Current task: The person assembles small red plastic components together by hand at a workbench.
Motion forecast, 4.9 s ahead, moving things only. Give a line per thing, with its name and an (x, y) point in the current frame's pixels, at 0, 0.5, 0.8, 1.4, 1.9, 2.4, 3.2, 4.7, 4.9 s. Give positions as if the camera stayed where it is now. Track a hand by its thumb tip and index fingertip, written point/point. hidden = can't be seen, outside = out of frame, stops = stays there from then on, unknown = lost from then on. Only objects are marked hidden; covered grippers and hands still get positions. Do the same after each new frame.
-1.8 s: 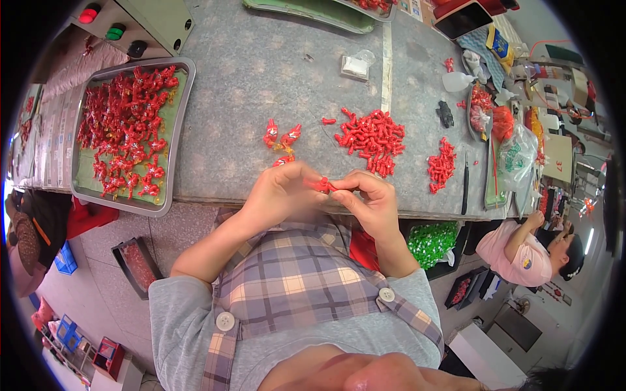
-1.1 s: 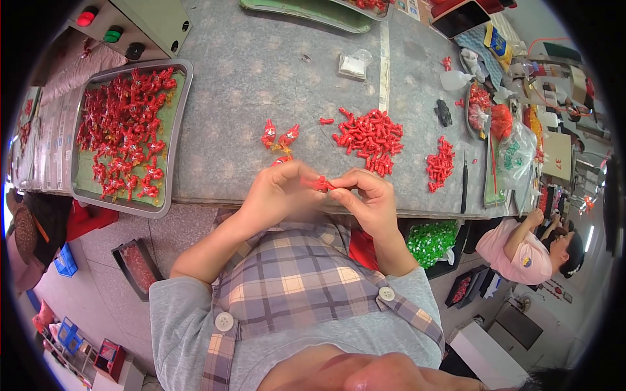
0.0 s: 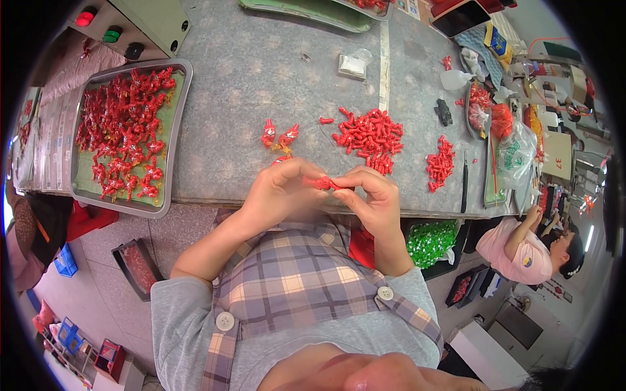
red plastic toy figure: (324, 183) (315, 191) (315, 191) (319, 181) (319, 179) (318, 175) (80, 160) hidden hidden
red plastic toy figure: (289, 137) (289, 137) (289, 137) (289, 137) (289, 137) (289, 137) (289, 137) (318, 160) (317, 163)
left hand: (322, 196)/(321, 180) (311, 193)/(312, 178) (313, 192)/(312, 178) (319, 192)/(320, 182) (319, 188)/(318, 179) (314, 184)/(316, 171) (81, 160)/(77, 162) (330, 177)/(332, 159) (330, 177)/(329, 159)
right hand: (333, 192)/(334, 181) (325, 197)/(330, 186) (325, 197)/(328, 186) (332, 187)/(336, 179) (333, 186)/(335, 177) (327, 189)/(331, 177) (354, 143)/(352, 133) (343, 174)/(347, 164) (337, 175)/(344, 162)

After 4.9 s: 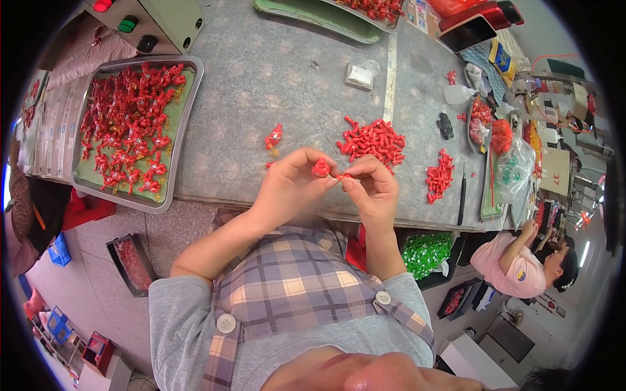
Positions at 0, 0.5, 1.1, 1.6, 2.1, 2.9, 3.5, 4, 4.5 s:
red plastic toy figure: (321, 169) (320, 166) (316, 154) (312, 154) (303, 155) (326, 175) (330, 181) (331, 189) (334, 194)
small red plastic toy arm: (342, 177) (336, 188) (345, 151) (379, 66) (379, 65) (356, 157) (342, 182) (343, 191) (347, 194)
left hand: (333, 183)/(333, 166) (329, 179)/(331, 168) (327, 166)/(331, 158) (321, 166)/(327, 157) (318, 163)/(326, 154) (319, 169)/(328, 169) (325, 186)/(333, 178) (325, 199)/(332, 185) (331, 196)/(333, 192)
right hand: (340, 182)/(347, 170) (339, 192)/(343, 183) (356, 151)/(356, 142) (381, 60)/(385, 57) (381, 62)/(384, 57) (363, 154)/(366, 147) (346, 187)/(350, 176) (347, 193)/(352, 187) (349, 202)/(353, 193)

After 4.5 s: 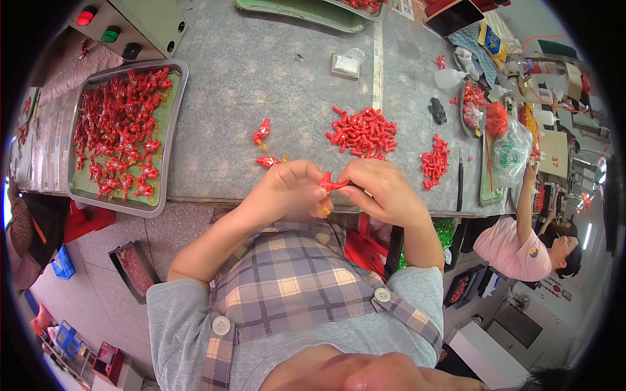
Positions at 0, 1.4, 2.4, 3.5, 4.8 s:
red plastic toy figure: (326, 185) (324, 192) (314, 202) stops
small red plastic toy arm: (338, 185) (333, 194) (320, 204) stops
left hand: (322, 187)/(324, 183) (324, 194)/(323, 193) (309, 206)/(311, 198) stops
right hand: (341, 193)/(345, 183) (336, 196)/(343, 197) (320, 203)/(323, 199) stops

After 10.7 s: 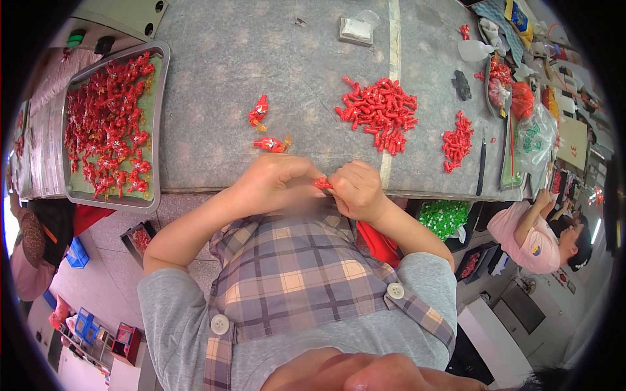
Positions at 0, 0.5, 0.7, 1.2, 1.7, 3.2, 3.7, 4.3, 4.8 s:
red plastic toy figure: (321, 184) (324, 165) (323, 162) (309, 144) (307, 145) (323, 141) (327, 146) (326, 151) (328, 156)
small red plastic toy arm: (329, 185) (336, 169) (334, 167) (308, 136) (298, 130) (314, 134) (315, 137) (311, 141) (312, 148)
small red plastic toy arm: hidden hidden hidden hidden (341, 115) (376, 18) (380, 24) (342, 146) (344, 156)
left hand: (317, 193)/(318, 181) (323, 170)/(328, 162) (318, 165)/(327, 155) (314, 159)/(323, 139) (306, 151)/(332, 137) (327, 147)/(339, 128) (326, 155)/(336, 138) (325, 158)/(323, 142) (325, 165)/(324, 146)
right hand: (325, 186)/(330, 180) (337, 174)/(344, 171) (335, 173)/(342, 170) (352, 107)/(361, 102) (348, 116)/(357, 113) (382, 13)/(387, 11) (388, 17)/(393, 15) (349, 147)/(351, 138) (345, 160)/(349, 149)

